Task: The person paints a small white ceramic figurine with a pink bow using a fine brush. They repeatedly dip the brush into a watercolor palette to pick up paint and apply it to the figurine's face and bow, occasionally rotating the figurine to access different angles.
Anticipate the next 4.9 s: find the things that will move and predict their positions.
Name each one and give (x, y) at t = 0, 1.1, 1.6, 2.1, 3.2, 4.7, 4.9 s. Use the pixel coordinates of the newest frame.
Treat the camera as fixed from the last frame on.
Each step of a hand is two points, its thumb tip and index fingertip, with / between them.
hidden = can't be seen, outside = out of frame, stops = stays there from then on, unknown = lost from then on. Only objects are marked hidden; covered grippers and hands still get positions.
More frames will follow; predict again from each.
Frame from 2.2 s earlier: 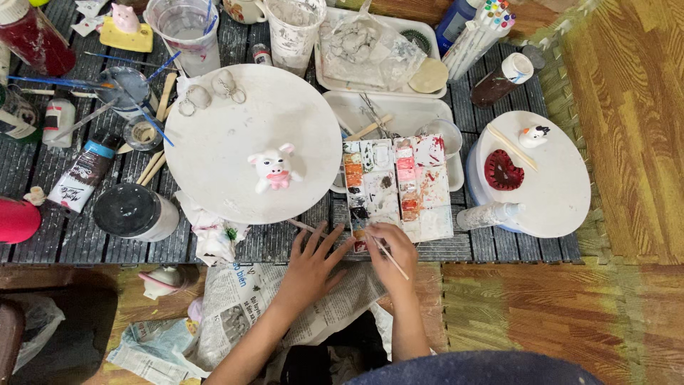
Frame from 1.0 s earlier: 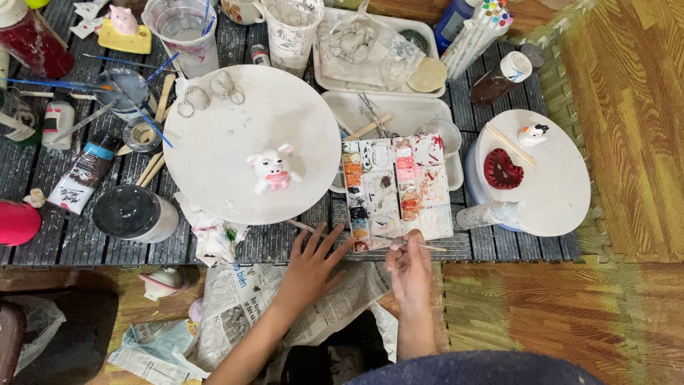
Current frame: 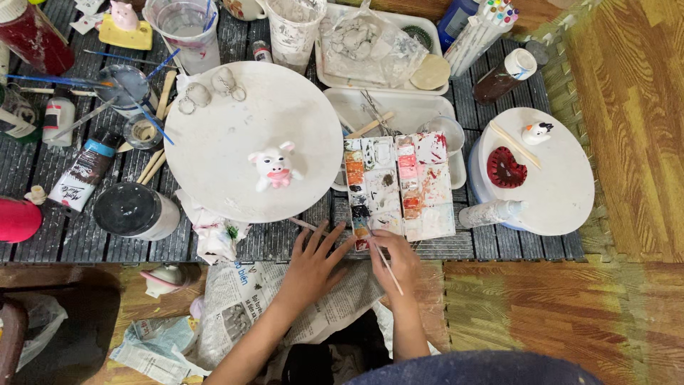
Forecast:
fine paintbrush with pale handle: (385, 262) (406, 251) (370, 213) (329, 181) (339, 180) stops
left hand: (345, 273)/(353, 237) (343, 276)/(354, 238) (313, 247)/(300, 222) (281, 203)/(241, 155) (284, 198)/(252, 166) stops
right hand: (371, 240)/(377, 240) (388, 234)/(390, 236) (356, 201)/(354, 199) (318, 177)/(315, 176) stops

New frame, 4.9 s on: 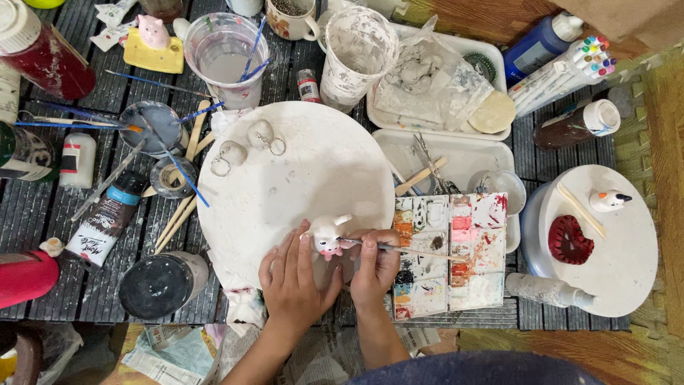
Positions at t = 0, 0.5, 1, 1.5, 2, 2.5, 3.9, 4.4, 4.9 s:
fine paintbrush with pale handle: (400, 249) (399, 249) (399, 249) (400, 250) (406, 254) (399, 304) (414, 272) (417, 275) (401, 274)
small clear spray bottle: (548, 290) (548, 290) (548, 290) (548, 290) (548, 290) (548, 290) (474, 278) (460, 272) (569, 293)
left hand: (334, 263)/(304, 234) (334, 263)/(303, 234) (334, 262)/(302, 234) (334, 264)/(304, 234) (334, 264)/(304, 235) (378, 334)/(366, 311) (404, 310)/(393, 308) (407, 309)/(394, 306) (392, 307)/(387, 303)
right hand: (371, 240)/(367, 241) (373, 241)/(370, 241) (370, 240)/(367, 241) (369, 241)/(368, 242) (385, 247)/(380, 246) (405, 294)/(405, 283) (454, 292)/(472, 249) (441, 281)/(445, 245) (549, 280)/(612, 286)

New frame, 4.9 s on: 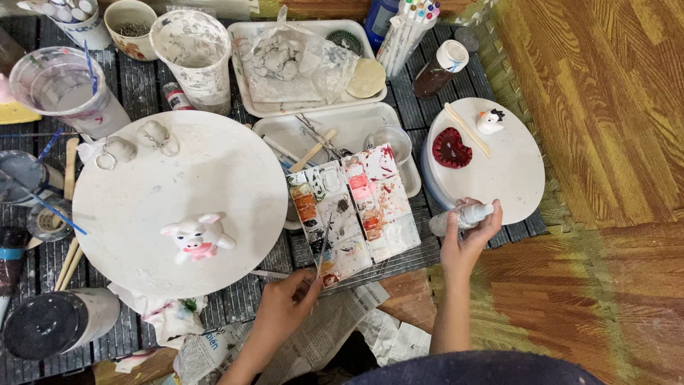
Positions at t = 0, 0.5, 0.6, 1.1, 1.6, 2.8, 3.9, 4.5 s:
fine paintbrush with pale handle: (322, 252) (336, 280) (340, 281) (376, 267) (408, 253) (398, 251) (319, 213) (306, 206)
white figurine with pink bow: (198, 237) (198, 237) (198, 237) (198, 237) (198, 237) (198, 237) (222, 222) (215, 217)
left hand: (319, 285)/(316, 283) (335, 293)/(334, 297) (340, 298)/(336, 304) (298, 301)/(299, 288) (183, 303)/(181, 296) (205, 288)/(179, 276) (240, 260)/(194, 219) (235, 249)/(206, 210)
right hand: (451, 215)/(495, 201) (344, 266)/(344, 262) (337, 275)/(340, 268) (368, 253)/(361, 251) (392, 240)/(386, 238) (379, 242)/(384, 237) (304, 207)/(298, 205) (288, 201)/(291, 196)

